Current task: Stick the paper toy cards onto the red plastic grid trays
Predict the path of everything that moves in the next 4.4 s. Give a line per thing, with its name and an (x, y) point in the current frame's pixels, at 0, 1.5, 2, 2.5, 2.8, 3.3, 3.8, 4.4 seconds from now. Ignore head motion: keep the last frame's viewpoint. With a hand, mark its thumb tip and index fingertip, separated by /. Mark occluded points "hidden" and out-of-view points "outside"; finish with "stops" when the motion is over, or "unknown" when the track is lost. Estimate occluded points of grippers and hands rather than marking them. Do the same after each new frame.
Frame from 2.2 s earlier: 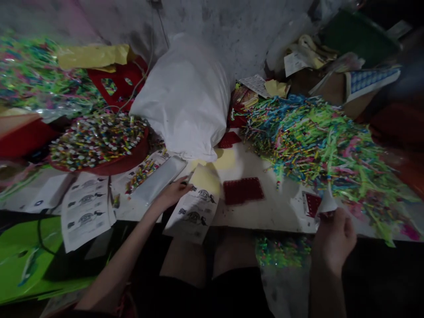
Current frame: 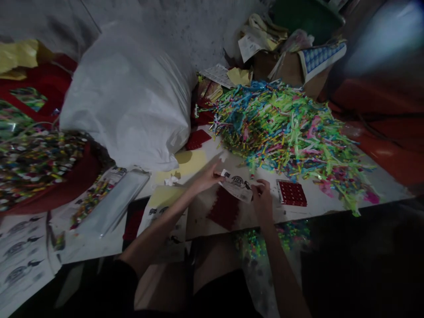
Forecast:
left hand: (226, 179)/(226, 167) (215, 187)/(222, 178) (216, 188)/(223, 179) (217, 187)/(224, 179) (217, 188)/(224, 179) (221, 190)/(223, 178) (222, 192)/(224, 178) (224, 185)/(223, 182)
right hand: (253, 185)/(255, 182) (242, 194)/(241, 188) (243, 195)/(241, 188) (243, 195)/(241, 189) (243, 195)/(242, 189) (242, 196)/(243, 189) (238, 197)/(243, 188) (240, 191)/(243, 184)

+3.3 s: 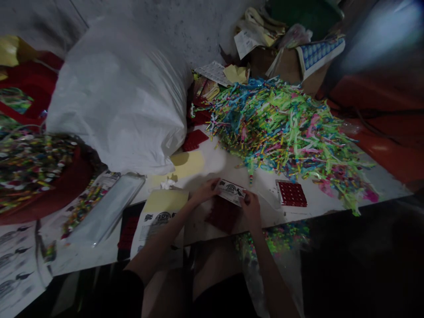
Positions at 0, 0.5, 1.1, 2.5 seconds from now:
red plastic grid tray: (227, 204) (227, 203) (228, 199) (228, 193)
left hand: (219, 192)/(221, 179) (220, 194)/(223, 180) (222, 187)/(222, 184) (205, 189)/(220, 185)

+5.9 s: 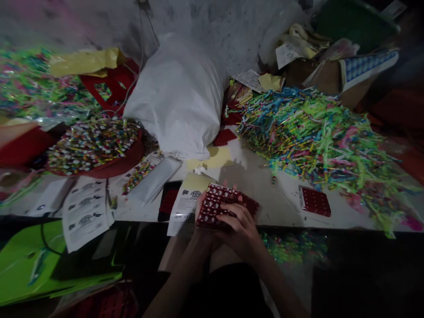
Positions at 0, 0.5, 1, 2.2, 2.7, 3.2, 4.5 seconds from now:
yellow sticker backing sheet: (189, 201) (189, 201) (189, 201) (189, 201) (189, 201) (194, 205) (199, 206)
white printed toy card: (182, 223) (182, 223) (182, 223) (182, 223) (182, 223) (187, 225) (164, 232)
red plastic grid tray: (220, 208) (221, 210) (226, 212) (314, 199) (314, 199) (318, 202) (318, 202)
right hand: (217, 232)/(217, 218) (217, 230)/(221, 210) (212, 230)/(226, 207) (303, 200)/(311, 195) (307, 195)/(314, 194) unknown

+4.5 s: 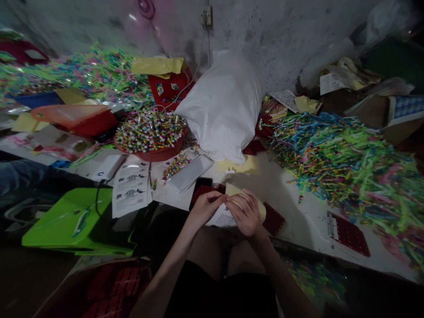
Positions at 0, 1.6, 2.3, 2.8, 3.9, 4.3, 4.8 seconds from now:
yellow sticker backing sheet: (235, 205) (174, 176) stops
white printed toy card: (222, 217) (269, 231) (270, 224) (271, 218) stops
left hand: (229, 196)/(226, 202) (267, 224)/(262, 228) (261, 211)/(254, 217) (261, 204)/(260, 202) (259, 204)/(259, 201) stops
right hand: (230, 207)/(223, 203) (279, 239)/(297, 230) (285, 235)/(288, 237) (282, 229)/(281, 223) stops

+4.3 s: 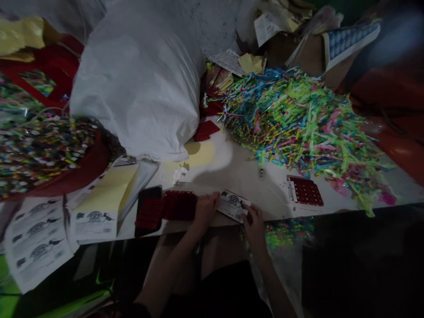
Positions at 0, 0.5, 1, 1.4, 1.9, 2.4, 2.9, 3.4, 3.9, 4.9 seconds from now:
white printed toy card: (233, 206) (232, 206) (232, 206) (231, 210) (224, 226) (204, 232) (174, 286) (144, 307) (190, 258) (286, 204)
red plastic grid tray: (232, 208) (232, 208) (232, 207) (231, 210) (224, 225) (200, 223) (161, 269) (159, 280) (206, 253) (303, 211)
red plastic grid tray: (150, 213) (150, 213) (150, 213) (150, 213) (150, 213) (150, 213) (150, 213) (150, 213) (150, 213) (204, 214)
left hand: (218, 198)/(219, 195) (219, 196)/(218, 194) (221, 195)/(220, 190) (219, 197)/(220, 200) (204, 205)/(219, 215) (190, 211)/(206, 202) (174, 218)/(184, 222) (173, 223)/(175, 243) (206, 206)/(222, 214) (175, 236)/(180, 221)
right hand: (244, 213)/(242, 205) (243, 214)/(243, 208) (244, 215)/(246, 211) (244, 214)/(247, 207) (239, 225)/(236, 219) (216, 242)/(214, 235) (174, 300)/(186, 274) outside/(170, 286) (216, 267)/(207, 253) (238, 225)/(238, 207)

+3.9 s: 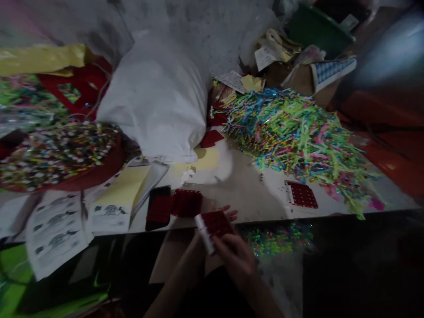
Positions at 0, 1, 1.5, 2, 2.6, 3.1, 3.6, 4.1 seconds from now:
yellow sticker backing sheet: (120, 198) (120, 198) (124, 199) (127, 201) (151, 251) (178, 226) (195, 222) (201, 221)
white printed toy card: (204, 234) (289, 193) stops
white printed toy card: (111, 217) (111, 217) (113, 221) (123, 220) (148, 270) (179, 249) (185, 248) (184, 242)
red plastic grid tray: (217, 230) (303, 196) stops
red plastic grid tray: (160, 208) (210, 211) (241, 207) (227, 205) (240, 204) stops
left hand: (213, 202)/(226, 210) (189, 223)/(191, 212) (86, 217)/(82, 215) (98, 210)/(98, 211) (121, 263)/(130, 252) (143, 271)/(157, 259) (158, 264)/(170, 249) (163, 252)/(174, 241)
right hand: (223, 250)/(215, 239) (241, 219)/(240, 205) (242, 208)/(241, 193) (209, 215)/(207, 198) (130, 252)/(112, 256) (155, 256)/(152, 263) (172, 252)/(159, 254) (177, 246)/(166, 244)

